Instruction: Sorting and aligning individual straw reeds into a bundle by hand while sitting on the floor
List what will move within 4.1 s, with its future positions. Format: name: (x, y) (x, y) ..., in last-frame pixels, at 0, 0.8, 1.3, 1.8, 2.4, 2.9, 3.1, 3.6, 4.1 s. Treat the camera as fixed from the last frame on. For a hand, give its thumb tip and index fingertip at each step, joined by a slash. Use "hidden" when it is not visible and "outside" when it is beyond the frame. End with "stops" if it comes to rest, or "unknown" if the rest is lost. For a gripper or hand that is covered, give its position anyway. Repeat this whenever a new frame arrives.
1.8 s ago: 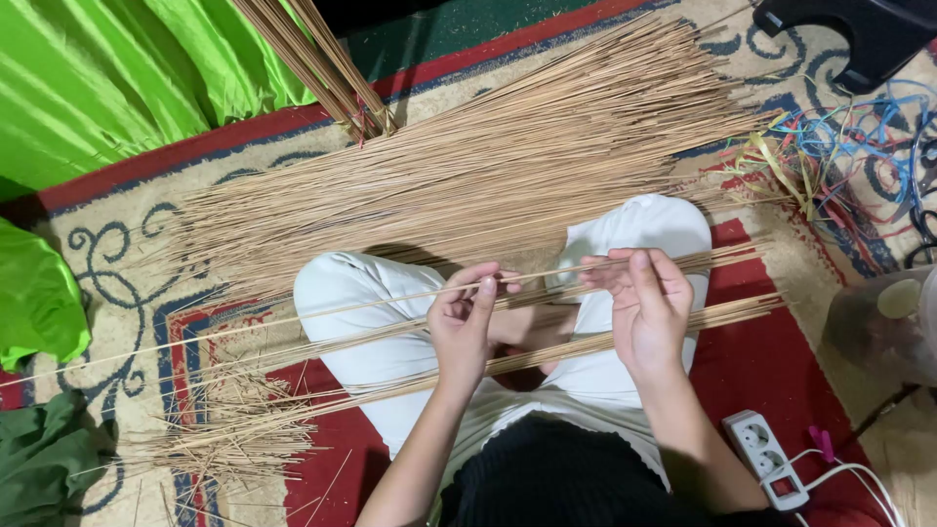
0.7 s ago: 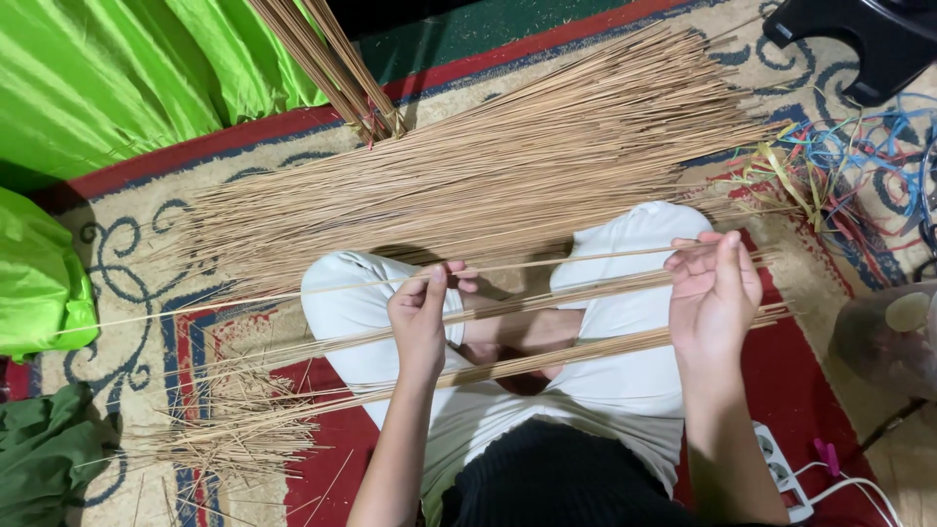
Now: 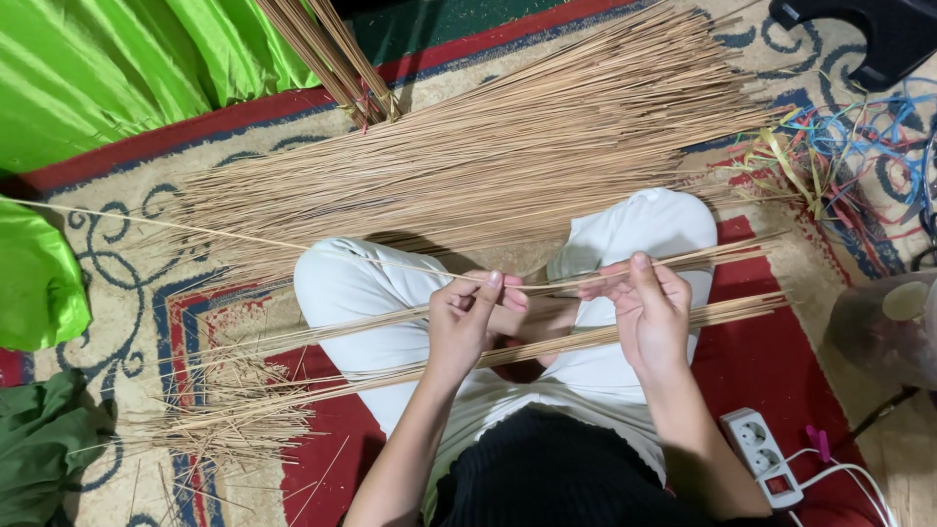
thin straw reed: (398, 263) (516, 281) (552, 264) (544, 282) (601, 253) (617, 265) (616, 250) (603, 264) (629, 262)
left hand: (504, 275)/(518, 288) (493, 269)/(513, 283) (459, 260)/(484, 267) (500, 274)/(525, 285) (421, 253)/(450, 252) (491, 270)/(511, 273) (436, 259)/(459, 261) (491, 273)/(513, 272) (496, 278)/(517, 281)
right hand: (645, 262)/(608, 272) (619, 265)/(586, 273) (683, 241)/(661, 246) (595, 270)/(587, 277) (700, 236)/(679, 247) (606, 259)/(591, 267) (670, 236)/(655, 245) (621, 249)/(606, 260) (613, 256)/(599, 265)

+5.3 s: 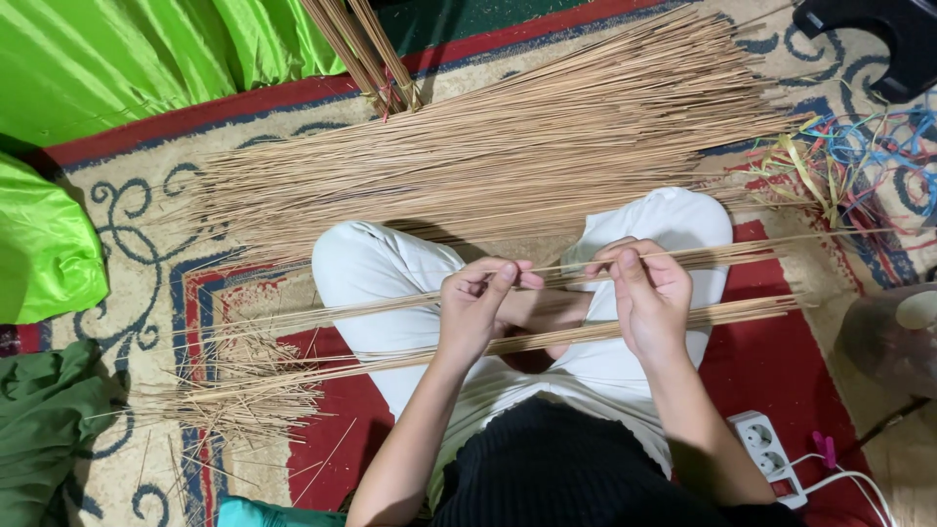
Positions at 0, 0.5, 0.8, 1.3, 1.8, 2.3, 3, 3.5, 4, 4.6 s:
thin straw reed: (651, 255) (649, 250) (663, 246) (638, 242) (695, 244) (643, 248) (549, 243) (628, 245) (436, 243) (486, 259)
left hand: (515, 264)/(528, 260) (479, 250)/(501, 251) (520, 261)/(540, 263) (428, 238)/(455, 238) (517, 258)/(540, 267) (456, 242)/(480, 244) (424, 238)/(457, 239) (505, 241)/(532, 249) (405, 237)/(440, 235) (458, 244)/(497, 256)
right hand: (628, 253)/(610, 260) (649, 244)/(631, 251) (624, 248)/(605, 256) (676, 235)/(652, 242) (625, 250)/(606, 262) (665, 237)/(648, 246) (705, 231)/(680, 241) (620, 239)/(595, 249) (703, 225)/(676, 231) (626, 229)/(592, 241)

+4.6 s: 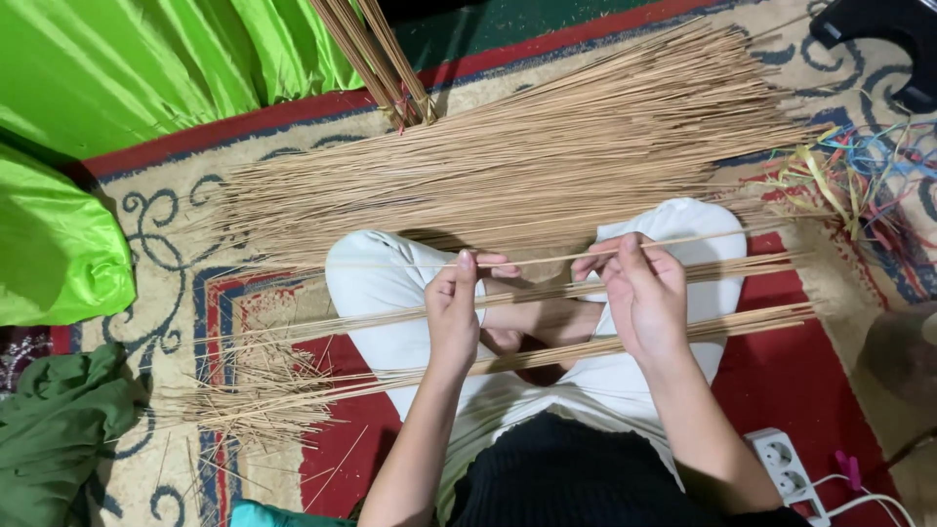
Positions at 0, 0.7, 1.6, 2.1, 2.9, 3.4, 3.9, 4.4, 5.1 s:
thin straw reed: (490, 265) (358, 266) (336, 253) (412, 242) (498, 274) (499, 287) hidden hidden hidden
left hand: (463, 250)/(502, 262) (509, 252)/(534, 256) (442, 243)/(460, 238) (453, 239)/(419, 216) (440, 287)/(439, 282) (467, 301)/(469, 288) (496, 217)/(491, 198) (500, 217)/(496, 200) (473, 201)/(470, 194)
right hand: (628, 237)/(595, 249) (688, 240)/(642, 241) (707, 238)/(687, 230) (652, 237)/(662, 230) (675, 263)/(679, 253) (637, 280)/(632, 270) (581, 202)/(584, 206) (576, 198)/(571, 212) (685, 157)/(719, 165)

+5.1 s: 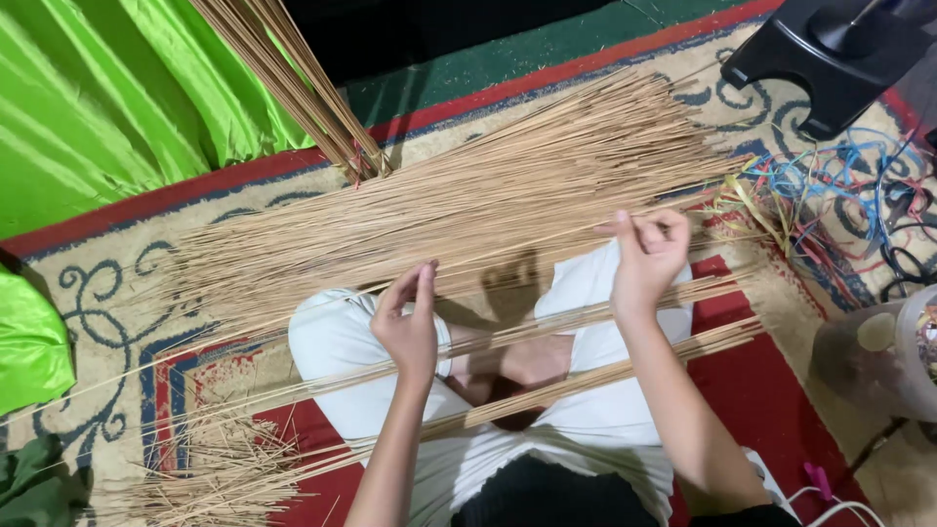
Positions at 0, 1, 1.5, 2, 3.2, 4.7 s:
thin straw reed: (373, 291) (322, 323) (359, 316) (460, 320) (561, 281) (625, 277)
left hand: (432, 269)/(428, 263) (440, 312)/(481, 320) (388, 300)/(420, 296) (432, 311)/(474, 310) (379, 291)/(408, 290) (464, 310)/(474, 309)
right hand: (623, 212)/(654, 218) (638, 287)/(614, 296) (721, 266)/(702, 273) (586, 291)/(555, 302) (740, 255)/(707, 260) (634, 271)/(612, 271)

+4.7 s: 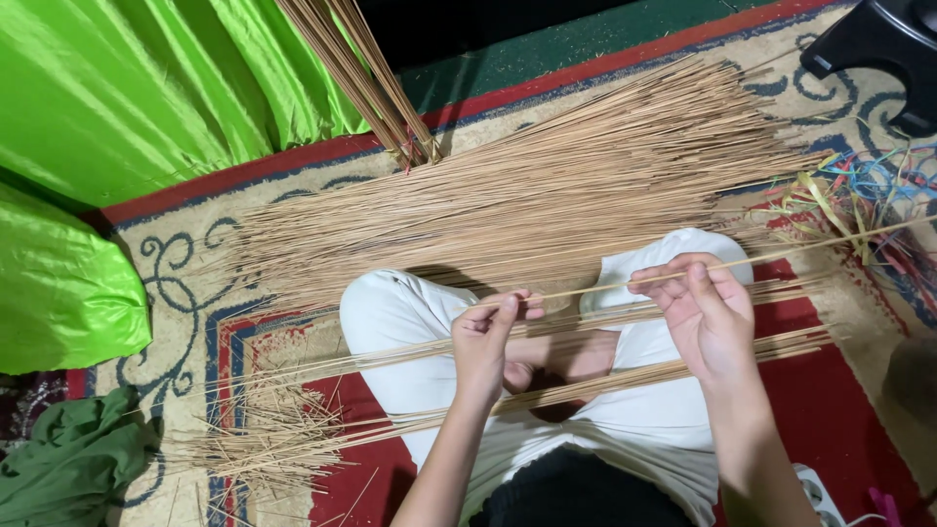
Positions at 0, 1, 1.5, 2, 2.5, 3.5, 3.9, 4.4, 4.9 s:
thin straw reed: (688, 272) (697, 280) (671, 286) (712, 274) (561, 281) (567, 283) (473, 280) (458, 289) (439, 284)
left hand: (516, 298)/(526, 298) (526, 294)/(546, 300) (498, 295)/(519, 306) (507, 290)/(526, 291) (426, 285)/(457, 281) (471, 287)/(504, 284) (415, 283)/(443, 272) (514, 276)/(541, 271) (529, 275)/(559, 275)
right hand: (698, 267)/(674, 266) (673, 278)/(667, 269) (675, 282)/(669, 277) (680, 276)/(686, 270) (699, 268)/(698, 259) (676, 275)/(672, 268) (750, 260)/(732, 252) (740, 262)/(670, 256) (765, 255)/(709, 259)

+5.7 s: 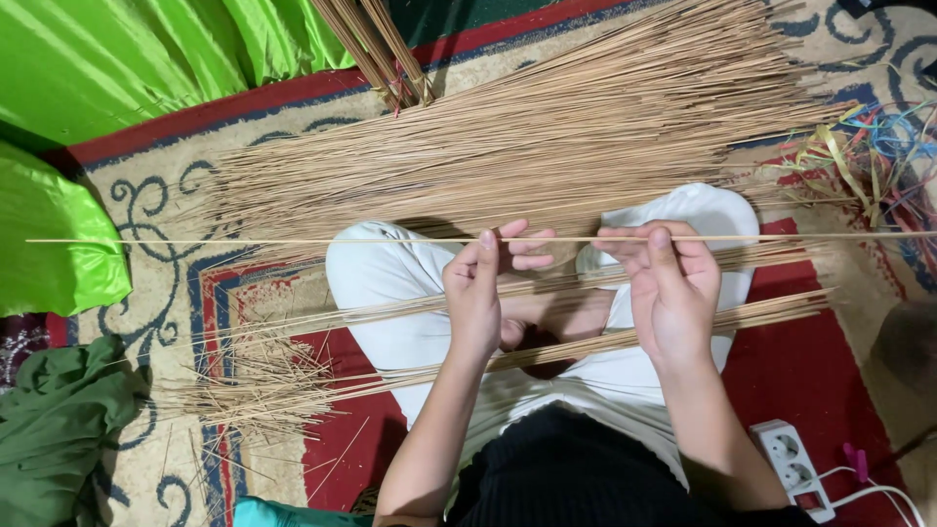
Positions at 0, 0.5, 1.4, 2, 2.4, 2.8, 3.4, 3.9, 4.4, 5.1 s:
thin straw reed: (490, 240) (552, 240) (643, 230) (712, 253) (710, 253) (713, 257) (685, 238) (670, 246) (618, 240) (552, 234)
left hand: (486, 231)/(523, 222) (443, 237)/(485, 224) (377, 232)/(403, 223) (450, 254)/(458, 251) (450, 257)/(474, 260) (435, 256)/(462, 252) (445, 246)/(461, 249) (490, 258)/(504, 255) (466, 253)/(477, 248) (395, 244)/(424, 240)
right hand: (662, 230)/(643, 232) (698, 221)/(683, 222) (744, 223)/(746, 222) (646, 253)/(659, 249) (664, 247)/(678, 245) (648, 246)/(660, 245) (665, 238)/(673, 232) (618, 247)/(626, 244) (676, 232)/(682, 225) (668, 221)/(670, 212)

